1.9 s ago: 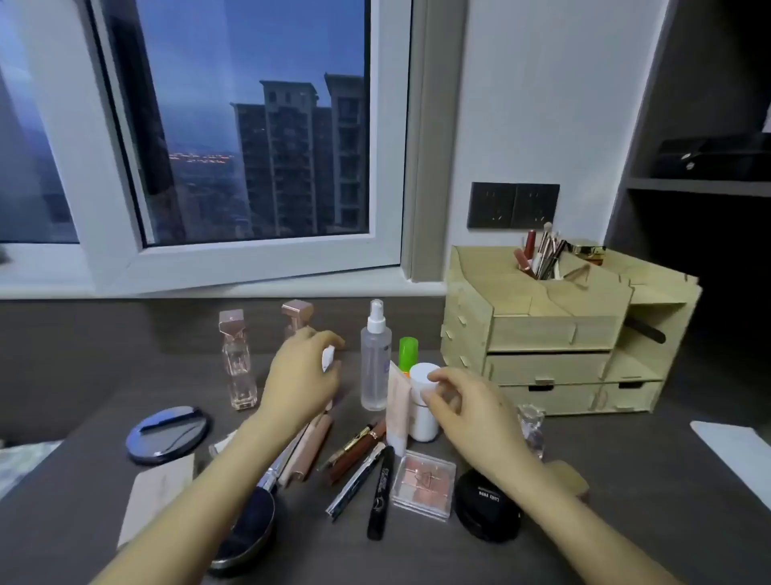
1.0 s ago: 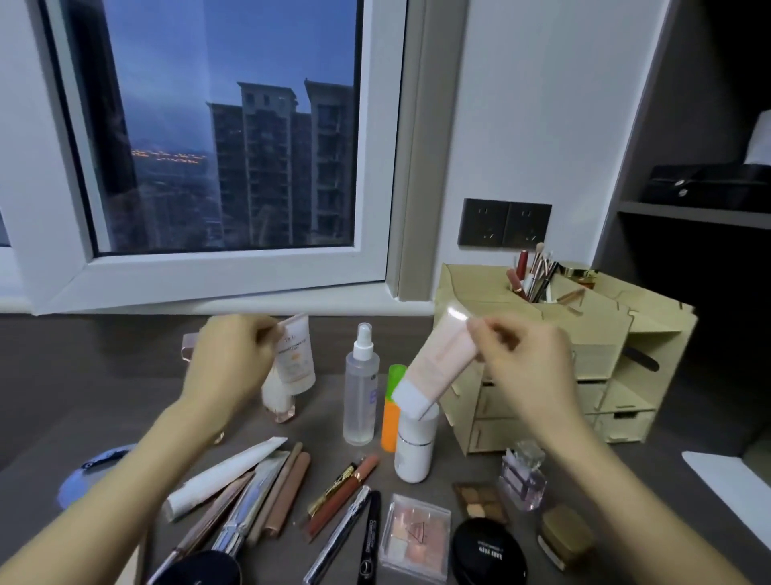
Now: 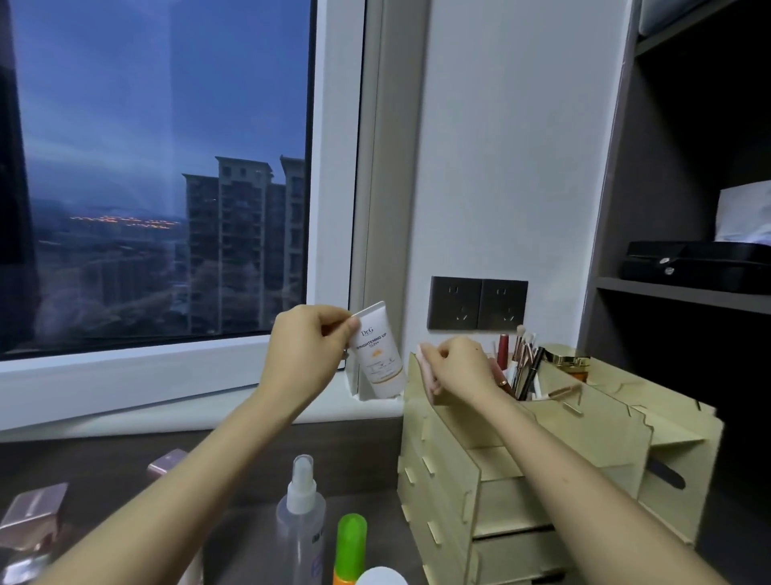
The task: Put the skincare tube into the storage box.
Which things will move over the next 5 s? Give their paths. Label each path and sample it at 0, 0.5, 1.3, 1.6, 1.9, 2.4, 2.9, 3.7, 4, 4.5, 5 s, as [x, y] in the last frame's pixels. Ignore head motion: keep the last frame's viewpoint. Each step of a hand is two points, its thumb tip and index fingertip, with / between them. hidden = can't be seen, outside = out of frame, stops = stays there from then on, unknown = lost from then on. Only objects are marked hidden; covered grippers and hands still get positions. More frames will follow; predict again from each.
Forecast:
short white sunscreen tube: [378, 351] [457, 339] [443, 379] stops
long white skincare tube: outside outside outside outside outside outside outside outside outside [401, 505] [493, 350]
left hand: [351, 316]/[360, 321] [437, 287]/[445, 283] [398, 360]/[429, 333] [398, 363]/[429, 333] [390, 361]/[422, 321] [249, 440]/[293, 424] outside outside outside [316, 571]/[344, 549] [436, 404]/[433, 407]
right hand: [427, 340]/[434, 377] [465, 305]/[473, 323] [454, 379]/[449, 387] [445, 377]/[453, 398] [450, 382]/[457, 389] [363, 508]/[363, 496] outside outside outside [414, 455]/[407, 467] [498, 332]/[501, 347]

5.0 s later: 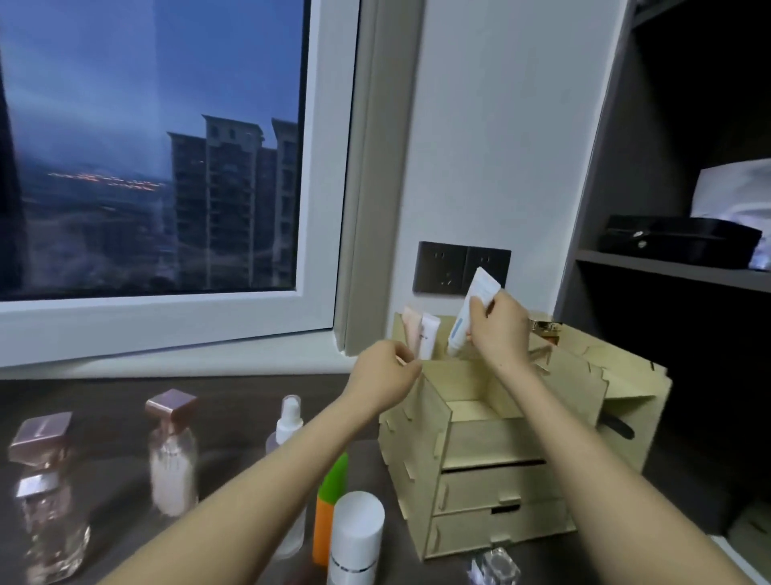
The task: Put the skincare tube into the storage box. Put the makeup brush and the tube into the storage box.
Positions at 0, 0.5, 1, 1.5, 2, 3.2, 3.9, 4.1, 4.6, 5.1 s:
long white skincare tube: [472, 311] [441, 320] [443, 331] stops
shiny silver tube: outside outside outside outside outside [508, 325] [453, 338] [458, 334] stops
slim rose-gold tube: outside outside outside outside outside [371, 355] [414, 315] [426, 306] [498, 293] [479, 326]
left hand: [417, 357]/[414, 360] [422, 366]/[418, 365] [301, 372]/[311, 366] outside outside [375, 321]/[373, 318] [420, 297]/[420, 292] [433, 290]/[434, 288] [471, 268]/[475, 276] [461, 300]/[467, 296]
right hand: [478, 295]/[480, 309] [453, 337]/[442, 338] [441, 320]/[427, 299] outside outside [536, 292]/[534, 303] [460, 304]/[454, 320] [477, 283]/[463, 291] [482, 294]/[488, 294] [468, 334]/[473, 330]

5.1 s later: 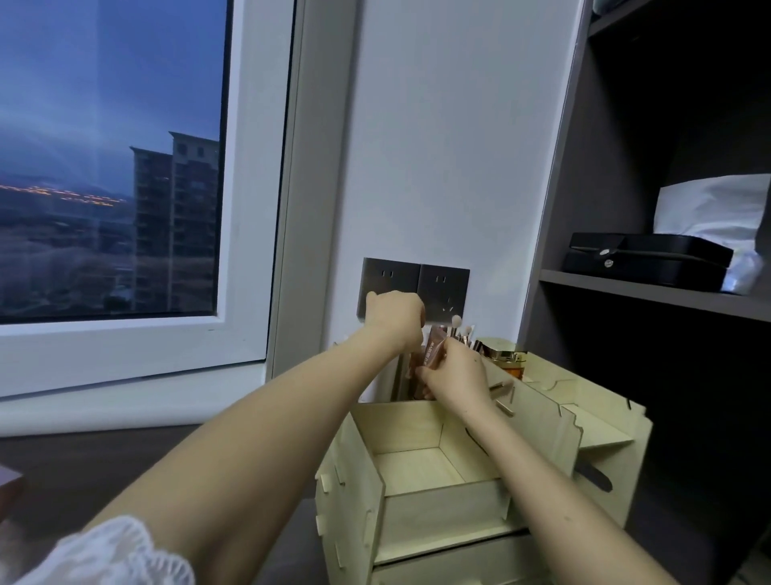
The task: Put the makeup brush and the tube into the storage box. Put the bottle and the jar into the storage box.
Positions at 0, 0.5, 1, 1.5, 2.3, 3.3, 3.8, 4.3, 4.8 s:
slim rose-gold tube: [430, 358] [415, 371] stops
orange bottle with green cap: outside outside outside outside [286, 488] [363, 372] stops
white bottle with silver band: outside outside outside outside outside outside outside outside [461, 349]
left hand: [412, 326]/[420, 320] [404, 323]/[406, 323] [418, 328]/[416, 311] [298, 420]/[306, 415] [116, 513]/[130, 486] [195, 424]/[214, 415] [127, 464]/[151, 446] outside [366, 421]/[380, 388]
right hand: [420, 366]/[426, 362] [423, 350]/[421, 361] [429, 360]/[430, 371] outside/[282, 553] [278, 458]/[308, 483] [344, 362]/[373, 357] [245, 472]/[274, 455] outside/[248, 567] [451, 360]/[484, 308]

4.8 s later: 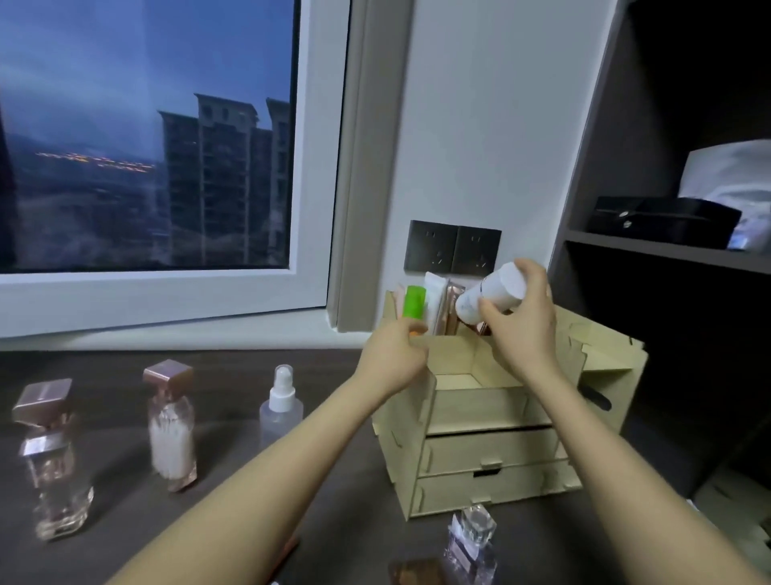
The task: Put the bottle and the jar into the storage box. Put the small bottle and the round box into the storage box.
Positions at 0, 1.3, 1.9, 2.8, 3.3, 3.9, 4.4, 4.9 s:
white bottle with silver band: [492, 294] [458, 319] stops
small square glass perfume bottle: [470, 546] [470, 546] [470, 546] [546, 331] [500, 348] stops
small jar with olive-gold lid: outside outside outside outside outside outside outside [600, 307]
left hand: [419, 343]/[428, 321] [390, 380]/[397, 380] [360, 483]/[368, 486] [420, 348]/[449, 343] [415, 349]/[447, 346] [397, 361]/[428, 356] [362, 465]/[382, 470] [441, 341]/[455, 339]
right hand: [484, 301]/[512, 261] [436, 370]/[435, 373] [456, 546]/[464, 496] [540, 325]/[549, 296] [495, 346]/[502, 340] [509, 401]/[494, 384] outside/[491, 579] [580, 310]/[602, 279]

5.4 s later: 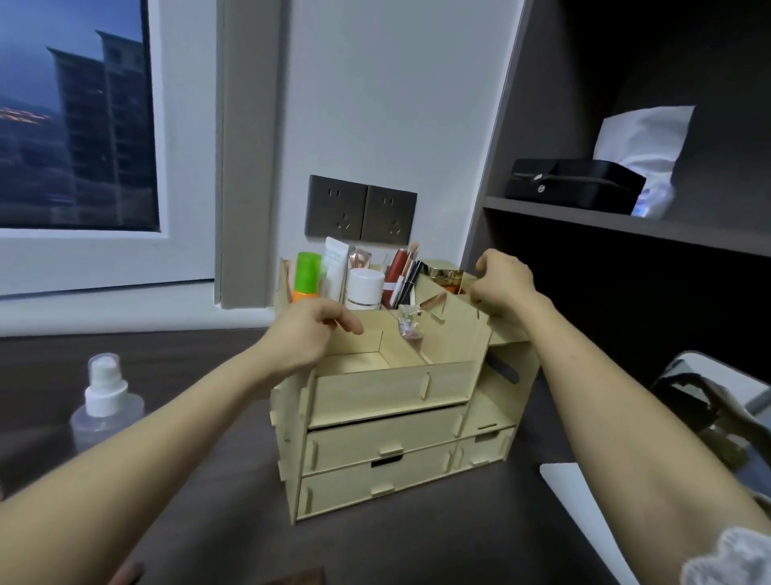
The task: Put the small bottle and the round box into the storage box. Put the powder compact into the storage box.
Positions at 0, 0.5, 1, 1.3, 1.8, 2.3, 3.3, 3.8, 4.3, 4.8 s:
small jar with olive-gold lid: [472, 286] [475, 293] [480, 303] stops
flat pale pink rectangular compact: hidden hidden hidden hidden hidden hidden [519, 324] [505, 327] [497, 344] [495, 386]
wooden storage box with drawers: [404, 388] [404, 388] [404, 388] [404, 388] [404, 388] [404, 388] [404, 388] [409, 389] [398, 407] [396, 415]
left hand: [319, 322]/[360, 329] [313, 328]/[356, 337] [111, 476]/[182, 458] outside outside outside [296, 399]/[331, 335] [329, 372]/[315, 374] [266, 368]/[242, 386] [208, 384]/[214, 374]
right hand: [473, 287]/[476, 272] [472, 262]/[467, 262] outside outside unknown

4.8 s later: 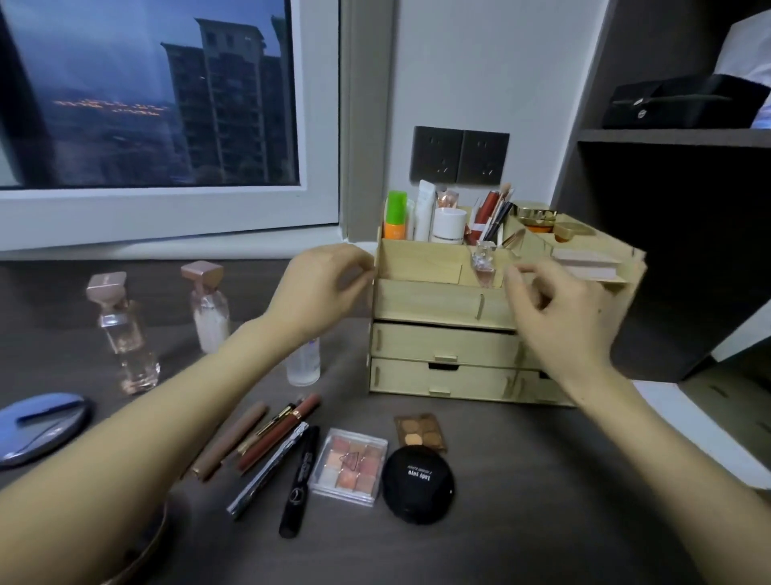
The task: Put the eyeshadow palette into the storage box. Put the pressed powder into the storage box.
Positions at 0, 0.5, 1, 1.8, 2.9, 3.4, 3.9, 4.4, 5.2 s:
clear square eyeshadow palette: [349, 466] [341, 462] [579, 241] [558, 246] hidden [583, 252] stops
round black compact with gold rim: [142, 543] [142, 543] hidden hidden [135, 542] [214, 505] [541, 391] [562, 459] [562, 459]
round mirrored compact: [39, 428] [39, 428] [39, 428] [39, 428] [53, 418] [122, 396] [432, 392] [476, 387] [556, 350]
left hand: [371, 269]/[371, 266] [251, 392]/[252, 387] [395, 303]/[399, 251] [374, 295]/[393, 264] [91, 426]/[49, 395] [150, 406]/[132, 373] [454, 430]/[447, 365] [498, 428]/[477, 352] [405, 333]/[422, 279]
right hand: [511, 264]/[504, 272] [337, 485]/[331, 428] [573, 240]/[581, 243] [568, 234]/[564, 233] outside/[90, 514] [170, 567]/[175, 467] [511, 395]/[521, 373] [516, 388]/[505, 391] [557, 352]/[557, 372]

